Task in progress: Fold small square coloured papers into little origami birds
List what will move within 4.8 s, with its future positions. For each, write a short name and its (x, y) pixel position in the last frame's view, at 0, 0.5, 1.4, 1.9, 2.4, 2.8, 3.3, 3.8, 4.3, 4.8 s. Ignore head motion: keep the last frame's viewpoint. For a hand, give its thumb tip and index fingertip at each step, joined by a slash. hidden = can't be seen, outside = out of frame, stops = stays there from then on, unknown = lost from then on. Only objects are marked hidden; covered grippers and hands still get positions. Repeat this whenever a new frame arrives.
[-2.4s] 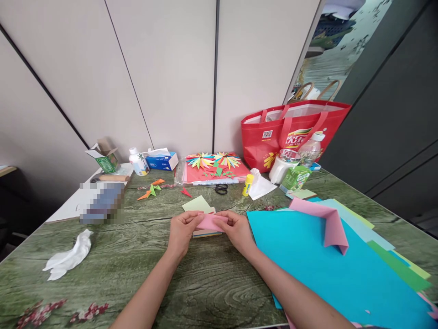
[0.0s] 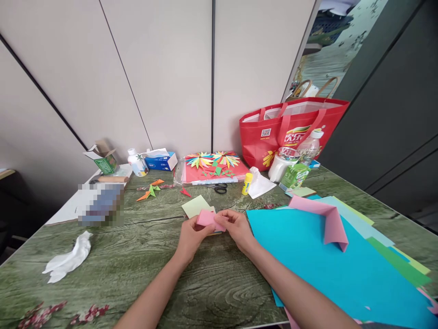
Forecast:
left hand: (217, 226)/(214, 220) (215, 225)/(214, 220) (210, 222)/(209, 224) (208, 219)/(205, 223) (207, 218)/(206, 224) (205, 217)/(202, 221) (208, 218)/(205, 222) (217, 228)/(215, 221) (214, 225)/(212, 223) (210, 219)/(212, 220)
right hand: (217, 217)/(216, 220) (216, 219)/(215, 221) (213, 222)/(214, 225) (210, 233)/(212, 216) (211, 229)/(217, 226) (214, 228)/(213, 220) (212, 229)/(214, 218) (217, 218)/(218, 218) (218, 216)/(219, 216) (218, 215)/(221, 214)

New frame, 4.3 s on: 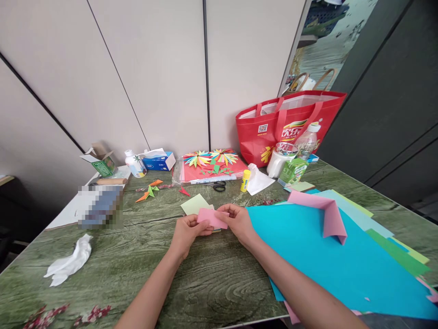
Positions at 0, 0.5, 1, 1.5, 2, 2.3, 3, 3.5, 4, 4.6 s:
small pink square paper: (211, 218) (213, 217) (213, 220) (206, 213) (205, 216) (208, 218) (204, 220) (203, 221) (211, 215) (209, 218)
left hand: (212, 223)/(210, 221) (208, 218)/(211, 219) (208, 218)/(210, 213) (210, 218)/(208, 211) (210, 220)/(212, 214) (206, 218)/(207, 211) (203, 217)/(204, 211) (203, 217)/(204, 214) (208, 221)/(211, 210) (209, 220)/(210, 219)
right hand: (216, 214)/(218, 214) (216, 213)/(219, 212) (215, 215)/(215, 212) (214, 217)/(212, 214) (209, 228)/(217, 228) (215, 216)/(220, 214) (211, 233)/(207, 221) (208, 237)/(206, 229) (216, 215)/(218, 210) (215, 217)/(215, 209)

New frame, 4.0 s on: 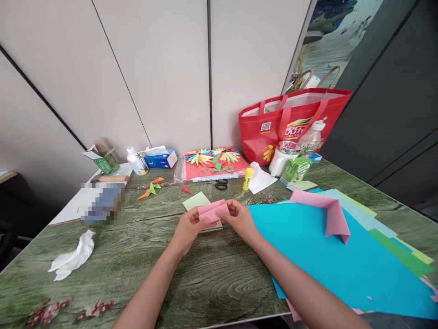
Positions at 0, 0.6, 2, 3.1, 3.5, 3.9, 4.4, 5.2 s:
small pink square paper: (213, 212) (211, 215) (211, 219) (211, 219) (213, 220) (213, 222) (214, 222) (216, 218)
left hand: (210, 218)/(214, 207) (212, 217)/(212, 216) (209, 215)/(211, 214) (209, 214)/(210, 213) (210, 215)/(211, 216) (211, 216)/(211, 217) (213, 219)/(214, 216) (210, 217)/(211, 214)
right hand: (218, 213)/(220, 207) (217, 215)/(217, 206) (217, 214)/(214, 210) (217, 214)/(217, 209) (217, 215)/(213, 212) (217, 215)/(214, 213) (216, 217)/(217, 213) (212, 226)/(213, 214)

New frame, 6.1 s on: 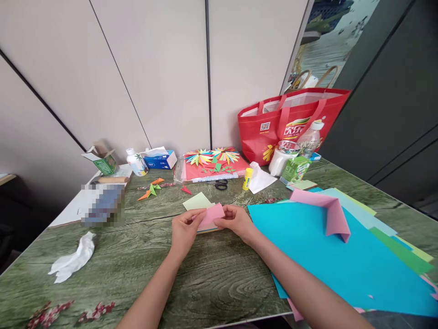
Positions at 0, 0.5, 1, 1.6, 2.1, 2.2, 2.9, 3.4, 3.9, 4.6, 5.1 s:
left hand: (206, 214)/(207, 211) (202, 212)/(203, 209) (210, 218)/(211, 216) (216, 221)/(213, 217) (217, 223)/(215, 220) (216, 222)/(216, 220) (212, 215)/(216, 216) (207, 212)/(210, 212) (206, 211)/(207, 213) (209, 213)/(199, 198) (207, 215)/(194, 193)
right hand: (215, 223)/(216, 216) (216, 220)/(214, 214) (214, 222)/(216, 211) (217, 215)/(214, 211) (217, 215)/(214, 211) (218, 214)/(216, 211) (218, 214)/(216, 209) (218, 215)/(216, 207) (215, 219)/(215, 207) (213, 219)/(211, 207) (225, 211)/(219, 211)

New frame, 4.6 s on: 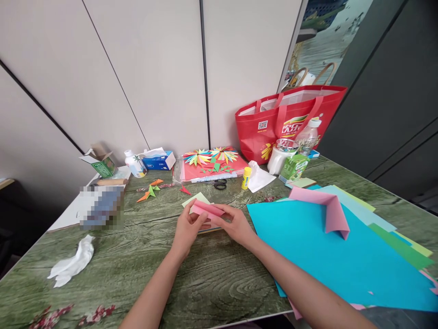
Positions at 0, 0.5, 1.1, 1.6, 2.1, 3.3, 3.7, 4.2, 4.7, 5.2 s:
left hand: (208, 213)/(198, 199) (205, 215)/(192, 193) (214, 227)/(219, 220) (211, 217)/(193, 193) (211, 218)/(211, 211) (210, 216)/(210, 212) (211, 218)/(210, 212) (211, 218)/(210, 212) (214, 219)/(213, 213) (210, 217)/(209, 211)
right hand: (212, 219)/(210, 207) (224, 211)/(218, 211) (224, 208)/(219, 205) (217, 215)/(216, 208) (213, 222)/(222, 203) (212, 224)/(214, 204) (212, 224)/(214, 203) (212, 223)/(213, 208) (212, 223)/(215, 209) (214, 225)/(212, 211)

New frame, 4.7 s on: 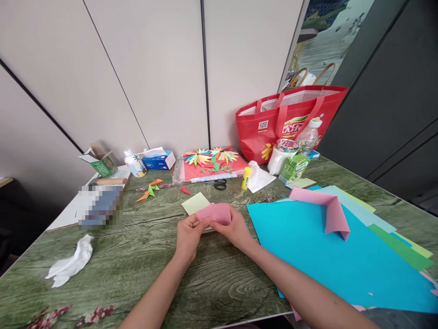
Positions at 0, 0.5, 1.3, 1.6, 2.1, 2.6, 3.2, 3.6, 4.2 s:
small pink square paper: (215, 214) (212, 213) (213, 208) (214, 207) (214, 208) (201, 206) (206, 208) (210, 208) (211, 208)
left hand: (213, 219)/(213, 213) (210, 217)/(209, 211) (206, 216)/(197, 203) (205, 213)/(192, 199) (209, 214)/(210, 213) (203, 212)/(202, 211) (206, 214)/(208, 210) (212, 220)/(214, 216) (215, 222)/(216, 216)
right hand: (212, 223)/(214, 209) (213, 225)/(211, 211) (215, 226)/(212, 214) (215, 223)/(212, 211) (214, 224)/(213, 208) (219, 223)/(221, 206) (212, 225)/(209, 220) (213, 219)/(218, 214) (213, 219)/(219, 203)

